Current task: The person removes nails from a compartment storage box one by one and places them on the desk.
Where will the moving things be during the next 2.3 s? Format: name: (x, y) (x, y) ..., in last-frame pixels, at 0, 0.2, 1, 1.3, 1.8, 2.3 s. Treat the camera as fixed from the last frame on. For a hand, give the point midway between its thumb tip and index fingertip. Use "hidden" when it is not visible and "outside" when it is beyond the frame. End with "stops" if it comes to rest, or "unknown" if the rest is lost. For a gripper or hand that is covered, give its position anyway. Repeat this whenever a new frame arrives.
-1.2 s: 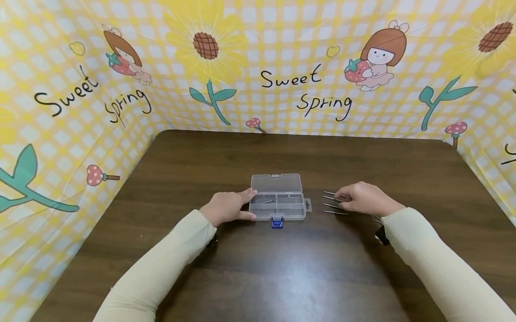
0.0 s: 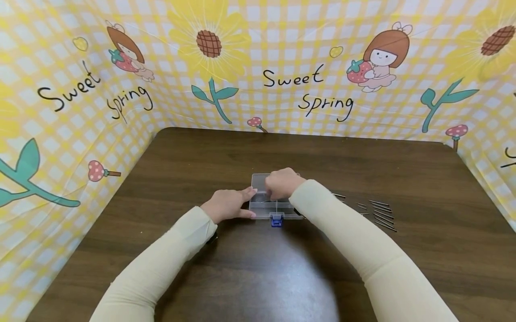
right hand: (262, 197) (263, 199) (262, 198) (270, 193) (322, 191) unknown

